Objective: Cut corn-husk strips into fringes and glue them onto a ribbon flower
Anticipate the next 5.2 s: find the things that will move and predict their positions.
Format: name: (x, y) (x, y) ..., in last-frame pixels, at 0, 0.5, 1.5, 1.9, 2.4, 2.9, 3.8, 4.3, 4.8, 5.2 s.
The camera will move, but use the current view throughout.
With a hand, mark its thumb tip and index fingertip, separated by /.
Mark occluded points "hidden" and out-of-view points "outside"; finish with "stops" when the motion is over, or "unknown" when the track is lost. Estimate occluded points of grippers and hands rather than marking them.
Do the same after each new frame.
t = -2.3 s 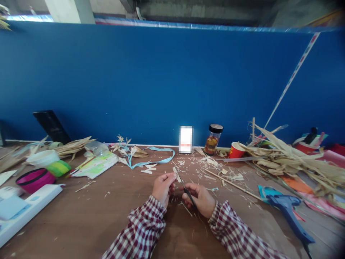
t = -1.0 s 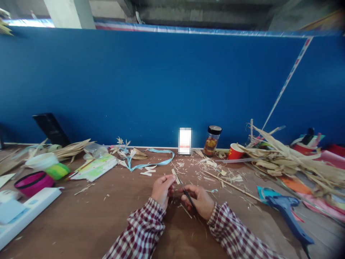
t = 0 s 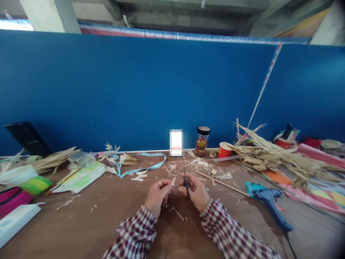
black-handled scissors: (186, 183) (184, 186) (183, 185) (184, 184) (184, 184) (181, 185) (175, 193) stops
pale corn-husk strip: (173, 182) (174, 187) (176, 182) (176, 182) (177, 181) (169, 175) (163, 173) (165, 173) stops
left hand: (174, 184)/(172, 185) (174, 186)/(174, 182) (177, 186)/(176, 189) (177, 186)/(176, 190) (177, 187)/(177, 190) (171, 181)/(170, 183) (165, 176)/(165, 177) (166, 178)/(166, 179) stops
right hand: (179, 189)/(182, 175) (178, 191)/(179, 181) (177, 193)/(178, 181) (177, 193)/(180, 180) (177, 192)/(180, 180) (176, 192)/(177, 183) (174, 199)/(170, 194) stops

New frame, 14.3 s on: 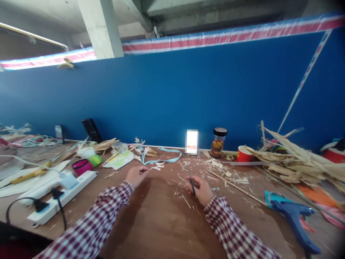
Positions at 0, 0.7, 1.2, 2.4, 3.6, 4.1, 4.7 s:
black-handled scissors: (191, 181) (191, 180) (191, 180) (199, 175) (197, 176) (193, 179) (191, 179)
pale corn-husk strip: (156, 168) (156, 168) (157, 168) (188, 184) (185, 171) (180, 168) (181, 167)
left hand: (148, 171)/(148, 172) (151, 160)/(154, 160) (154, 168)/(157, 168) (190, 184)/(190, 185) (188, 174)/(186, 176) (183, 172)/(181, 172) (184, 172)/(183, 172)
right hand: (187, 183)/(186, 179) (186, 182)/(186, 179) (186, 184)/(186, 179) (192, 179)/(193, 171) (189, 180)/(192, 172) (187, 182)/(188, 175) (185, 184)/(187, 176)

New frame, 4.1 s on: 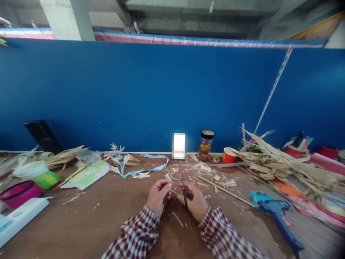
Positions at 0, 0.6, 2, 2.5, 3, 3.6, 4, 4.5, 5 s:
black-handled scissors: (184, 191) (182, 191) (179, 195) stops
right hand: (178, 196)/(178, 186) (176, 198)/(177, 187) (175, 199)/(173, 193) stops

